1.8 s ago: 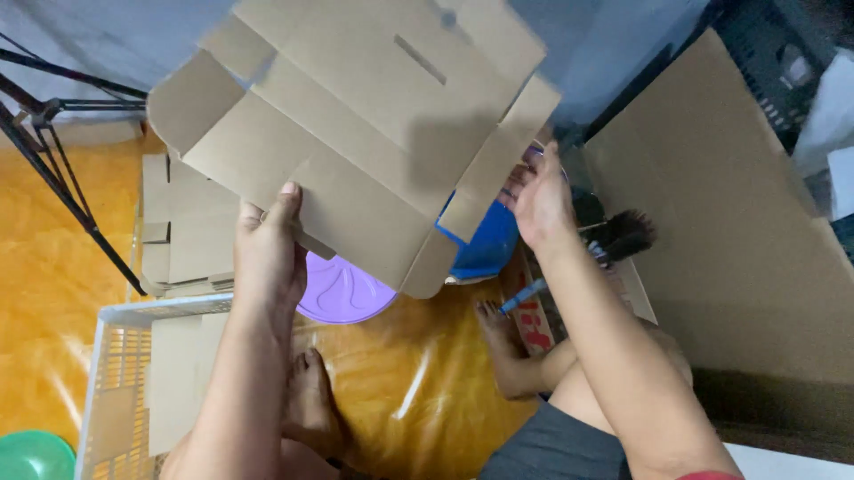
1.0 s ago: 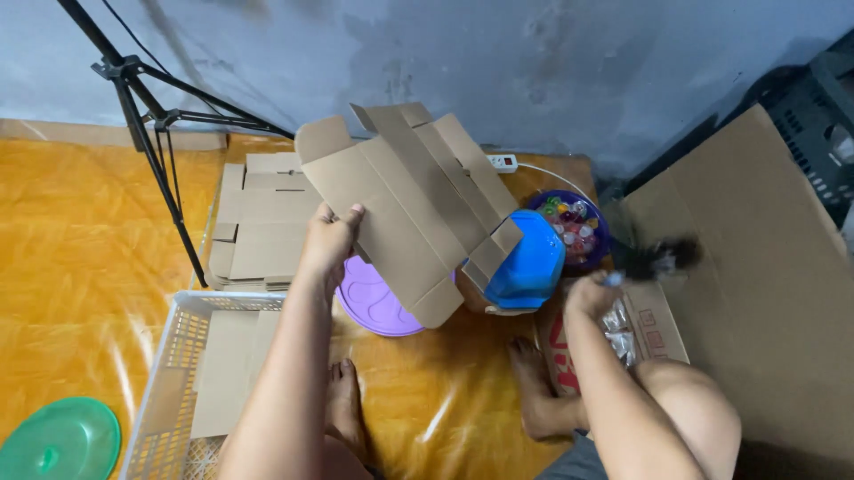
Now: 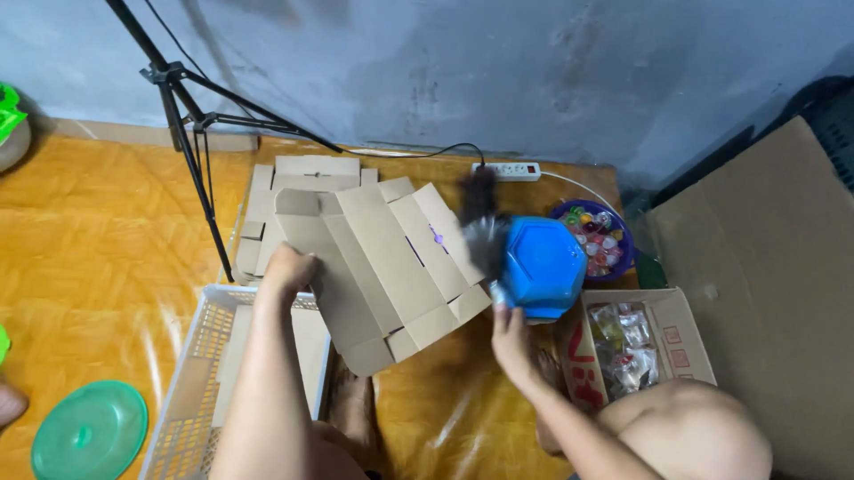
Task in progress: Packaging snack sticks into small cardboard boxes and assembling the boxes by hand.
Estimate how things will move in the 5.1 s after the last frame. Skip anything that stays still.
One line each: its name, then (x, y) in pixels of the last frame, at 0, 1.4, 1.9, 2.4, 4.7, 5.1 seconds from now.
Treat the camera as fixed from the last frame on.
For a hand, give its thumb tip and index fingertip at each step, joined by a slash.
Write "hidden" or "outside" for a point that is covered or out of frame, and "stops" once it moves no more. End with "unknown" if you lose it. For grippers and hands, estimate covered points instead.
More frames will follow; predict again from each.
brown cardboard folding box: (384, 267) (478, 232) (356, 242) (345, 250) (405, 165) (547, 210)
feather duster with blue handle: (486, 240) (708, 139) (446, 199) (427, 239) (708, 314) (708, 314)
left hand: (320, 264)/(309, 260) (412, 260)/(396, 258) (295, 221)/(290, 217) (292, 232)/(285, 226) (363, 196)/(369, 173) (484, 314)/(528, 291)
right hand: (500, 308)/(502, 319) (612, 228)/(621, 239) (464, 306)/(470, 310) (440, 324)/(442, 321) (521, 321)/(512, 330) (636, 205)/(570, 203)

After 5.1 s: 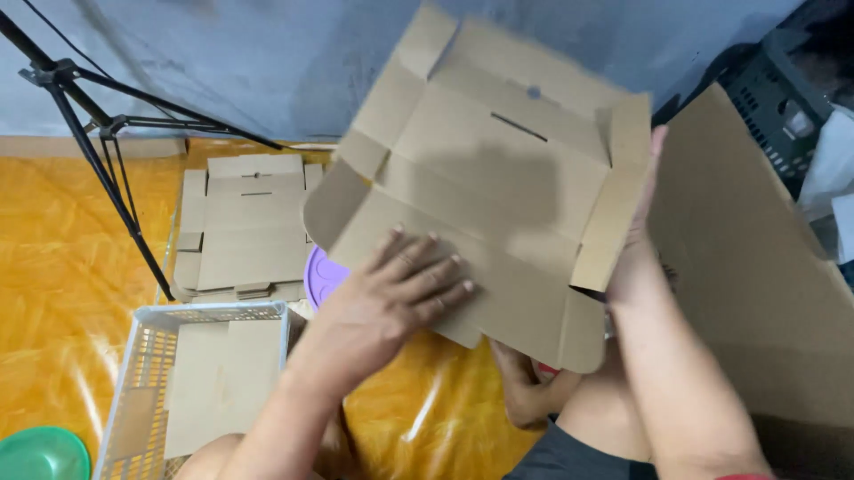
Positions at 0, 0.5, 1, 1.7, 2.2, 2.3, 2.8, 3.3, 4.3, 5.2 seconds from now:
brown cardboard folding box: (487, 193) (465, 186) (440, 203) (395, 204) (441, 234) (448, 239) (458, 231) (451, 241) (443, 267) (405, 177)
left hand: (430, 308)/(473, 279) (438, 299)/(475, 261) (190, 187)/(248, 182) (264, 219)/(249, 173) (318, 239)/(308, 158) (320, 230)/(319, 155) (338, 175)/(356, 155) (337, 154)/(342, 126) (323, 151)/(344, 150) (339, 186)/(338, 189)
right hand: (574, 180)/(511, 183) (573, 179)/(567, 158) (562, 161)/(558, 139) (521, 150)/(504, 127) (571, 165)/(552, 146) (578, 161)/(560, 141) (579, 153)/(556, 151) (568, 143)/(555, 128) (543, 178)/(537, 162) (539, 166)/(537, 158)

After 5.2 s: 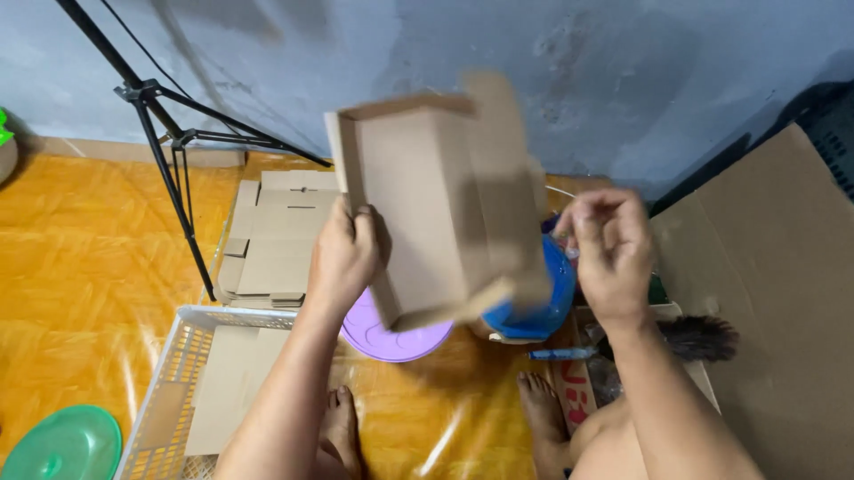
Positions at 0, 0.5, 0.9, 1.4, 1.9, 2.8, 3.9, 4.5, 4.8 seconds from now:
brown cardboard folding box: (434, 207) (452, 151) (451, 211) (458, 202) (458, 202) (459, 211) (410, 265) (393, 292) (392, 298)
left hand: (367, 212)/(367, 214) (331, 181)/(342, 181) (315, 183)/(337, 164) (335, 189)/(358, 182) (336, 192)/(324, 178) (331, 189)/(336, 175) (339, 241)/(330, 238) (331, 260)/(299, 248) (337, 248)/(326, 226)
right hand: (572, 208)/(571, 198) (529, 217)/(552, 182) (562, 221)/(564, 189) (589, 187)/(554, 186) (582, 202)/(580, 186) (578, 207)/(579, 194) (489, 231)/(492, 241) (456, 244)/(466, 245) (623, 187)/(595, 184)

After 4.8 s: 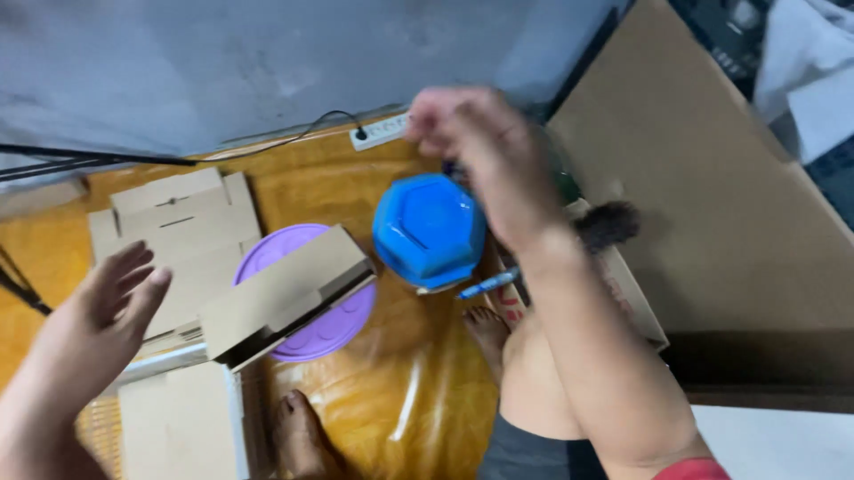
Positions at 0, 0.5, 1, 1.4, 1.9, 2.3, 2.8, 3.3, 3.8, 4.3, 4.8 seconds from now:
clear water cup with red label: hidden hidden hidden hidden hidden hidden (437, 267) (327, 269) stops
left hand: (167, 274)/(154, 250) (251, 373)/(246, 322) (270, 379)/(271, 331) (265, 369)/(256, 335) (281, 356)/(260, 301) (266, 338)/(252, 287) (230, 306)/(252, 285) (212, 304)/(222, 294) (214, 304)/(220, 300) (212, 314)/(215, 279) (203, 315)/(195, 291)
right hand: (445, 109)/(421, 112) (636, 295)/(626, 291) (574, 325)/(567, 320) (533, 305)/(539, 294) (544, 294)/(550, 292) (540, 294)/(570, 287) (430, 303)/(432, 252) (309, 298)/(316, 259) (302, 295)/(322, 262) (334, 277)/(343, 279) (368, 270)/(363, 261)

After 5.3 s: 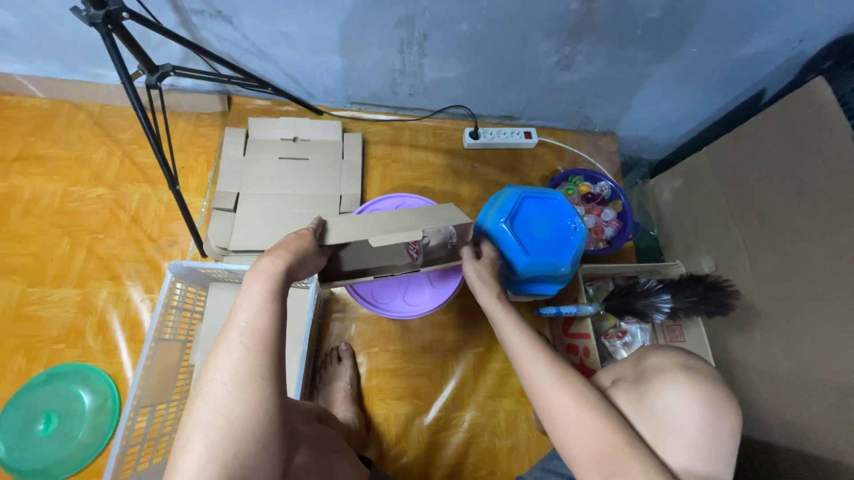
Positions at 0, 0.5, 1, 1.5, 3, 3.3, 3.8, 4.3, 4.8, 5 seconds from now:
brown cardboard folding box: (396, 244) (391, 243) (396, 240) (401, 240) (368, 257) (368, 254) (384, 251) (392, 248) (402, 239) (402, 236)
small red jelly cup: hidden hidden hidden hidden hidden hidden (591, 226) (614, 210) (445, 236) hidden
left hand: (334, 247)/(321, 220) (332, 249)/(315, 220) (343, 251)/(322, 219) (351, 251)/(331, 215) (333, 245)/(341, 213) (341, 233)/(338, 209) (347, 228)/(344, 205) (352, 220)/(348, 205) (354, 217)/(364, 209) (355, 215)/(365, 207)
right hand: (466, 247)/(468, 237) (454, 209)/(453, 199) (462, 204)/(462, 194) (490, 185)/(484, 185) (584, 212)/(586, 213) (582, 217)/(585, 218) (583, 218)/(585, 219) (606, 210)/(611, 206) (448, 257)/(442, 245) (430, 238)/(427, 225)

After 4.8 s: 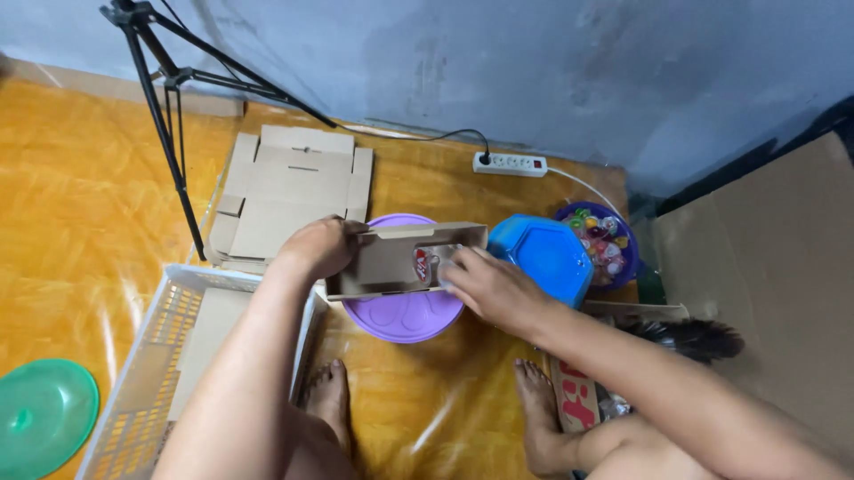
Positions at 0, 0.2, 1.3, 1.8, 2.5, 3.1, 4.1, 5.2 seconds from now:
brown cardboard folding box: (404, 260) (406, 256) (412, 251) (416, 253) (413, 253) (404, 257) (358, 247) (358, 247)
small red jelly cup: (451, 267) hidden hidden hidden hidden (459, 248) stops
clear plastic bag: hidden hidden hidden hidden hidden hidden outside (824, 418)
left hand: (359, 237)/(370, 229) (360, 234)/(371, 227) (351, 235)/(370, 222) (352, 237)/(372, 223) (352, 237)/(369, 225) (370, 232)/(367, 217) (360, 376)/(355, 378) (434, 328)/(428, 286)
right hand: (452, 288)/(447, 276) (434, 265)/(433, 252) (459, 261)/(460, 266) (457, 251)/(460, 246) (429, 279)/(432, 258) (616, 301)/(606, 281) outside (831, 440)/(831, 437)

